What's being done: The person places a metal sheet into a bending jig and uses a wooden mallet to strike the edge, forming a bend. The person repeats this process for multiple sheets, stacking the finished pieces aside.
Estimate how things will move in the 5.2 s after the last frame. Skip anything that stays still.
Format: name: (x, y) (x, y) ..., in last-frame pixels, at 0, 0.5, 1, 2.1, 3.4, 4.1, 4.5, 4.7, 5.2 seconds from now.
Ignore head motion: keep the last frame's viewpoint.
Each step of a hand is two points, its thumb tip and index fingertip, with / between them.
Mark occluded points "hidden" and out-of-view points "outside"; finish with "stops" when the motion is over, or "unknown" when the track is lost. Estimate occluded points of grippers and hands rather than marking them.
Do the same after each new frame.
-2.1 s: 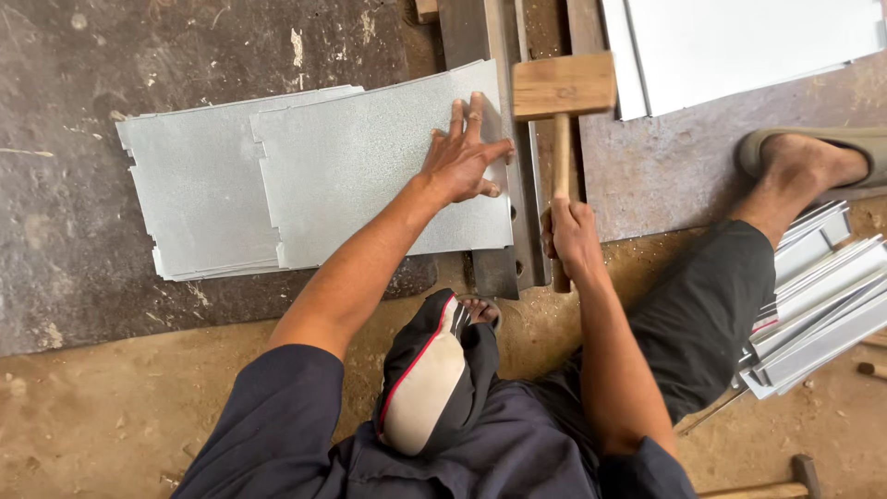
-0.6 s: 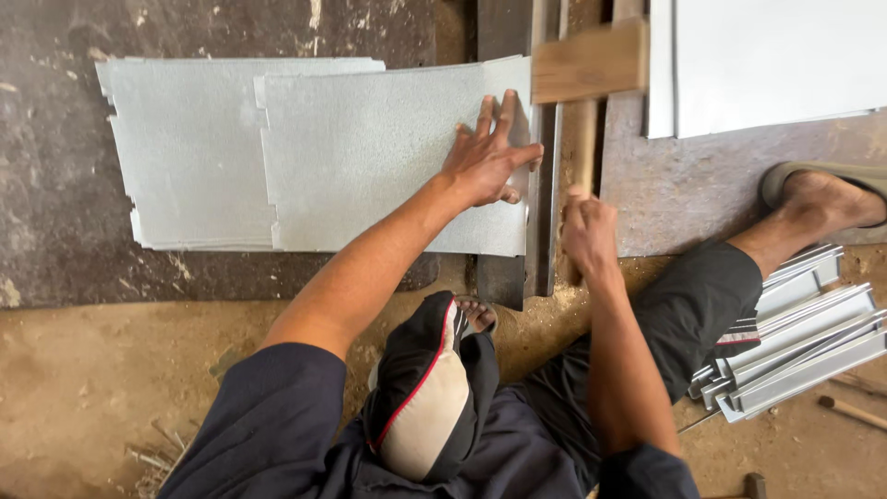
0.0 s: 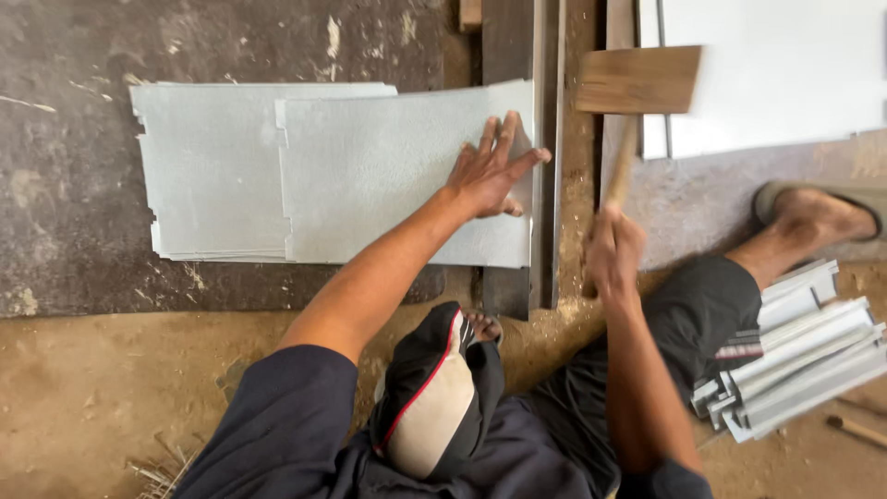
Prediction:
wooden mallet: (636, 94) (634, 194) (620, 255) (659, 166) (621, 217) (662, 267) (564, 252) (565, 255) (580, 262)
left hand: (514, 216)/(544, 153) (506, 215)/(502, 127) (500, 214)/(506, 135) (501, 218)/(509, 134) (495, 216)/(504, 136) (496, 213)/(509, 154) (502, 209)/(520, 171) (503, 207)/(494, 186) (516, 207)/(499, 194)
right hand: (605, 207)/(588, 235) (584, 277)/(577, 293) (575, 336)/(564, 351) (599, 240)/(576, 263) (585, 293)/(562, 322) (609, 336)/(577, 362) (561, 331)/(552, 361) (559, 327)/(551, 358) (576, 349)/(561, 382)

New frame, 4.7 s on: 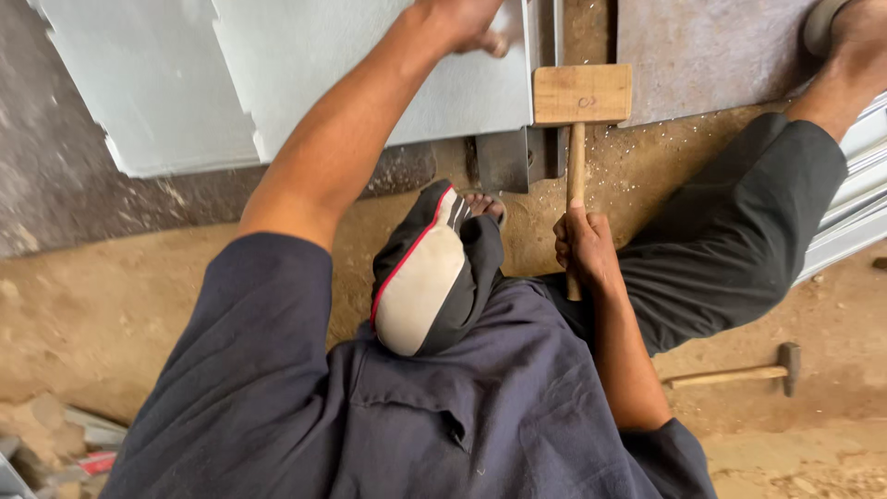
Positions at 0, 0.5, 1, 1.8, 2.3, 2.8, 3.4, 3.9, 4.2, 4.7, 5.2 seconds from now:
wooden mallet: (581, 107) (599, 111) (643, 104) (704, 129) (616, 107) (584, 117) outside outside outside outside outside
notched grey metal sheet: (374, 49) (382, 51) (378, 54) (378, 52) (367, 31) (370, 35) (381, 47) stops
left hand: (501, 54)/(487, 28) (517, 51)/(494, 38) (522, 49)/(517, 14) (508, 51)/(491, 30) (506, 57)/(514, 1) (491, 63)/(517, 3) (531, 104)/(550, 16) (536, 104)/(550, 20) (540, 100)/(552, 15) (535, 106)/(552, 17) (538, 113)/(554, 23)
right hand: (574, 195)/(566, 231) (594, 217)/(577, 254) (600, 222)/(595, 242) (595, 227)/(578, 245) (598, 222)/(579, 240) (596, 222)/(578, 251) (603, 90)/(589, 134) (660, 75)/(625, 99) (612, 81)/(602, 107) (617, 92)/(603, 125) (685, 46)/(644, 70)

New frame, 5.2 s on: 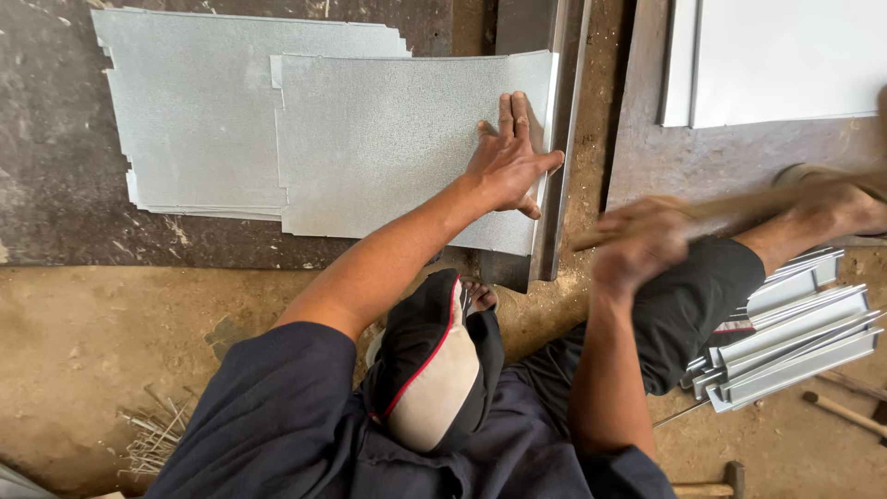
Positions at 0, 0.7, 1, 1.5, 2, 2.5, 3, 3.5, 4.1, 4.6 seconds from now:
wooden mallet: (818, 191) (711, 234) (582, 217) (726, 191) (728, 140) (658, 104) (670, 197) (606, 228) (634, 209) (634, 215)
notched grey metal sheet: (410, 148) (405, 148) (411, 142) (413, 140) (417, 144) (422, 143) (419, 145) (421, 142) (426, 142) (350, 141)
left hand: (537, 224)/(559, 156) (510, 209)/(518, 104) (509, 210)/(519, 107) (510, 212)/(517, 105) (511, 215)/(521, 106) (509, 211)/(522, 105) (505, 210)/(517, 104) (502, 207)/(518, 104) (518, 151)/(523, 158) (218, 130)/(213, 84)
right hand: (663, 203)/(630, 213) (581, 299)/(568, 323) (574, 311)/(553, 333) (596, 264)/(578, 286) (614, 222)/(582, 246) (592, 205)/(571, 230) (591, 279)/(566, 301) (559, 320)/(540, 342) (564, 268)/(574, 279) (576, 276)/(583, 269)

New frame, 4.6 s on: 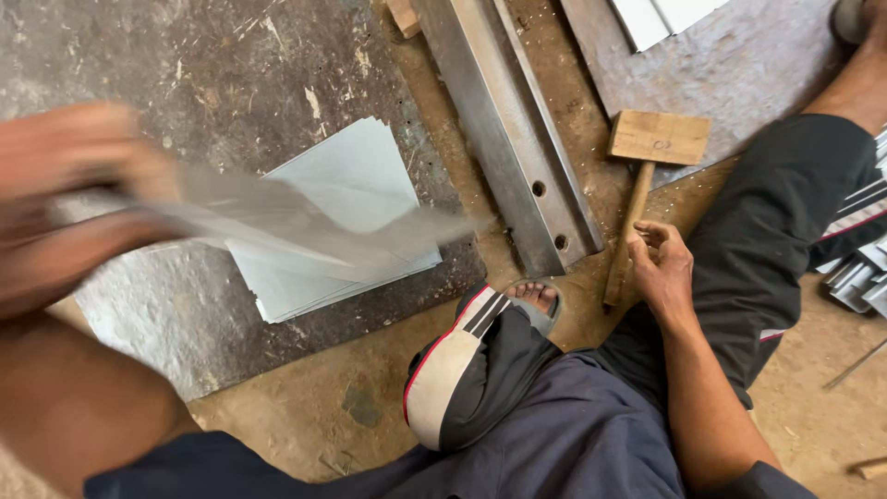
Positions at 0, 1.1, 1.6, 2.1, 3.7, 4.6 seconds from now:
wooden mallet: (656, 148) (656, 148) (656, 145) (631, 159) (718, 127) (554, 50)
notched grey metal sheet: (284, 219) (408, 150) (401, 158) hidden hidden (408, 170)
left hand: (198, 250)/(179, 227) (377, 187)/(345, 160) (507, 156)/(512, 112) unknown
right hand: (633, 235)/(641, 224) (541, 183)/(539, 183) (603, 201)/(621, 197) (637, 246)/(634, 281) (666, 240)/(646, 269) (584, 133)/(592, 165)

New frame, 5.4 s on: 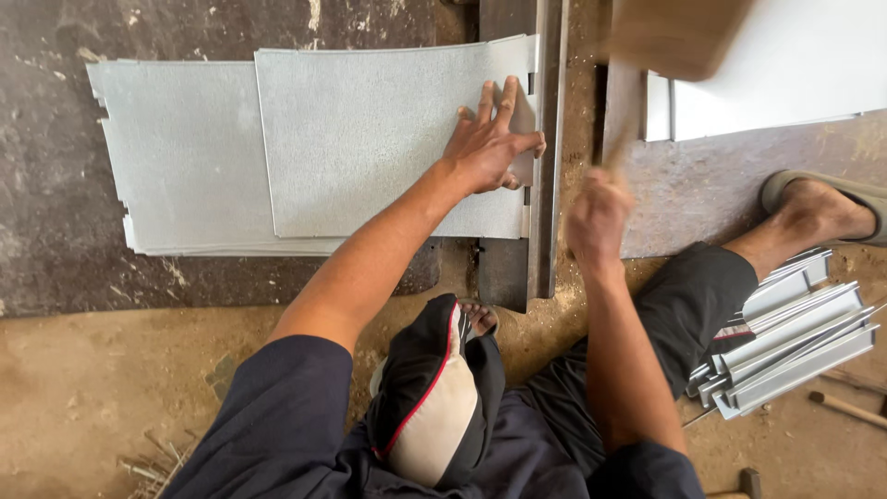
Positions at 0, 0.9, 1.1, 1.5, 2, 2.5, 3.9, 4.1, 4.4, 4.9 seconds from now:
wooden mallet: (665, 44) (698, 38) (625, 49) (644, 91) (606, 153) (597, 143) (666, 174) (596, 177) (575, 206) (584, 216)
left hand: (514, 185)/(539, 147) (514, 186)/(539, 147) (512, 185)/(541, 118) (502, 182)/(504, 87) (500, 175)/(508, 78) (492, 178)/(512, 88) (502, 180)/(514, 93) (505, 175)/(518, 89) (499, 177)/(535, 114) (509, 170)/(537, 131)
right hand: (606, 170)/(585, 198) (599, 160)/(587, 185) (596, 168)/(578, 197) (586, 220)/(579, 243) (568, 265)/(561, 285) (582, 241)/(559, 269) (593, 257)/(575, 277) (593, 262)/(576, 283) (562, 286)/(557, 310) (570, 300)/(556, 323)

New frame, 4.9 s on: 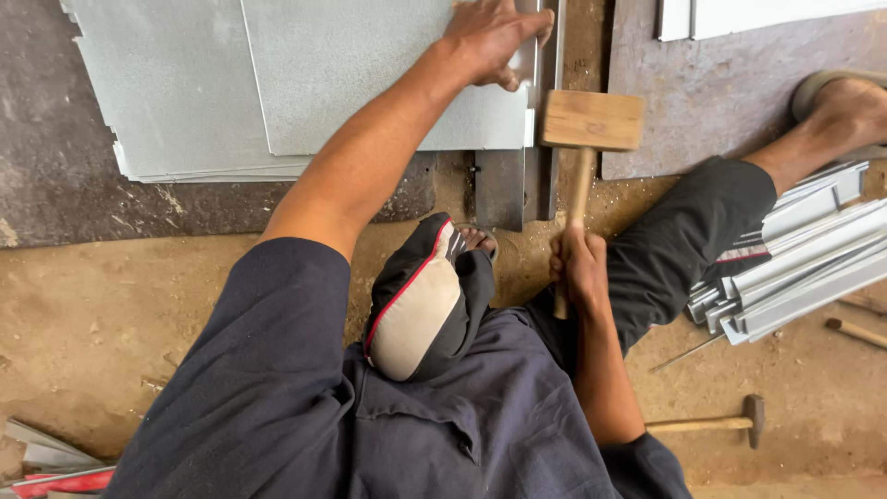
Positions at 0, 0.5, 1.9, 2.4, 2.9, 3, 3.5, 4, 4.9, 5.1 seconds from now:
wooden mallet: (590, 130) (587, 141) (581, 143) (605, 146) (596, 142) (580, 124) outside outside outside outside
left hand: (510, 84)/(539, 36) (541, 56)/(538, 32) (508, 89)/(531, 36) unknown
right hand: (574, 222)/(560, 248) (580, 237)/(566, 269) (580, 249)/(561, 269) (582, 247)/(562, 271) (573, 232)/(560, 263) (575, 207)/(563, 240) (605, 95)/(586, 137) (591, 81)/(583, 113) (626, 79)/(600, 105) (618, 75)/(600, 98)

